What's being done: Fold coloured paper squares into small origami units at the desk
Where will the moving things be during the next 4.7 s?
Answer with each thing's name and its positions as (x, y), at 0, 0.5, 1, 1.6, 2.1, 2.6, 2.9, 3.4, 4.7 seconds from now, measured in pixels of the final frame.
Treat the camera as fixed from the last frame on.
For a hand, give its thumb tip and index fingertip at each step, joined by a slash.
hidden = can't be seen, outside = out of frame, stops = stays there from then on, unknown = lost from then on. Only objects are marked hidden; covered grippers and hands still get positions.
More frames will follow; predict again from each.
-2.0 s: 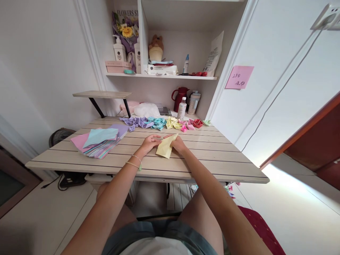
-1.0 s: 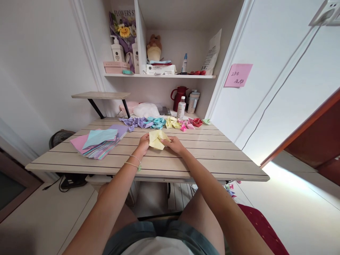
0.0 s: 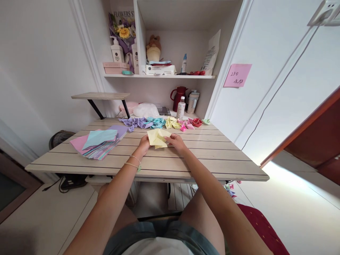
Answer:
yellow origami paper: (158, 138) (161, 140) (160, 140) (162, 145) (160, 140) (160, 142) (161, 142) (163, 150) (165, 143)
left hand: (158, 139)/(157, 135) (160, 142)/(160, 139) (161, 143)/(161, 139) (162, 144)/(161, 141) (159, 142)/(160, 139) (160, 140)/(161, 140) (160, 140)/(163, 140) (165, 144)/(165, 147) (164, 146)/(163, 137)
right hand: (165, 138)/(165, 139) (163, 142)/(163, 140) (161, 144)/(164, 147) (161, 146)/(162, 146) (163, 142)/(161, 140) (162, 144)/(162, 142) (163, 145)/(162, 142) (164, 147)/(163, 145) (167, 136)/(165, 137)

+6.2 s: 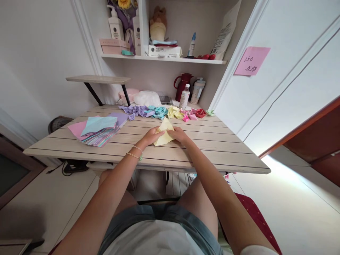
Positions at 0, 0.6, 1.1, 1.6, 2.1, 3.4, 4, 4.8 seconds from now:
yellow origami paper: (165, 132) (164, 136) (164, 128) (164, 129) (156, 128) (159, 127) (161, 130) (162, 130)
left hand: (166, 133)/(166, 131) (168, 139)/(169, 133) (160, 130)/(159, 126) (155, 126)/(156, 125) (154, 126)/(153, 123) (161, 131)/(159, 126) (161, 134)/(162, 130) (161, 138)/(162, 137)

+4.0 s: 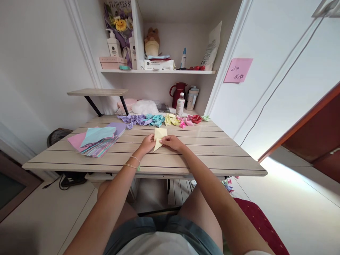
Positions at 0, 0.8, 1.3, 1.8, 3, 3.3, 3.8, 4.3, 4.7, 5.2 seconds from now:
left hand: (159, 142)/(160, 138) (159, 145)/(160, 145) (160, 144)/(159, 145) (160, 145)/(161, 143) (162, 141)/(162, 142) (161, 139)/(160, 141) (160, 139)/(157, 140) (163, 140)/(161, 141) stops
right hand: (160, 142)/(161, 145) (161, 144)/(161, 142) (161, 144)/(161, 142) (161, 144)/(161, 142) (164, 136)/(165, 133) (164, 133)/(165, 138) (164, 133)/(163, 137) (164, 132)/(163, 138) (163, 133)/(163, 140) (162, 136)/(163, 142)

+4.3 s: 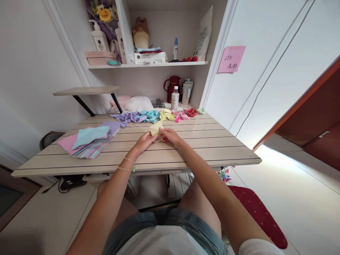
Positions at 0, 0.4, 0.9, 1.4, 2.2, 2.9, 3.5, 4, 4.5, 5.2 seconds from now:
yellow origami paper: (156, 129) (155, 132) (153, 136) (154, 139) (152, 137) (153, 144) (154, 135) stops
left hand: (158, 137)/(157, 137) (159, 141)/(160, 137) (158, 142)/(158, 138) (158, 150)/(158, 140) (154, 146)/(146, 131) (152, 143)/(151, 142) (154, 134)/(153, 133) (155, 135)/(152, 133) (154, 133)/(153, 132) (156, 139)/(153, 131)
right hand: (159, 128)/(158, 134) (158, 129)/(158, 136) (156, 133)/(158, 138) (156, 135)/(159, 140) (155, 137)/(157, 135) (154, 144)/(154, 136) (157, 133)/(156, 131) (155, 139)/(154, 129) (158, 138)/(153, 129) (160, 135)/(155, 129)

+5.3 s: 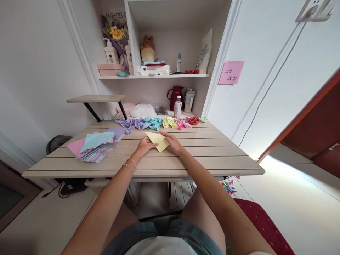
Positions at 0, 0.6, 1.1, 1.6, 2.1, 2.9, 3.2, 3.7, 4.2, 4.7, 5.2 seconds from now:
left hand: (159, 145)/(156, 138) (158, 144)/(157, 138) (156, 139)/(158, 141) (156, 144)/(156, 142) (154, 145)/(158, 138) (156, 143)/(158, 140) (154, 140)/(154, 139) (153, 140)/(152, 138) (156, 140)/(155, 142) stops
right hand: (165, 140)/(160, 135) (158, 144)/(156, 140) (158, 145)/(158, 137) (158, 144)/(156, 137) (160, 142)/(157, 134) (164, 143)/(160, 138) (161, 141)/(161, 138) (161, 141)/(161, 139) (160, 142)/(158, 144) (158, 144)/(157, 143) (159, 142)/(158, 140)

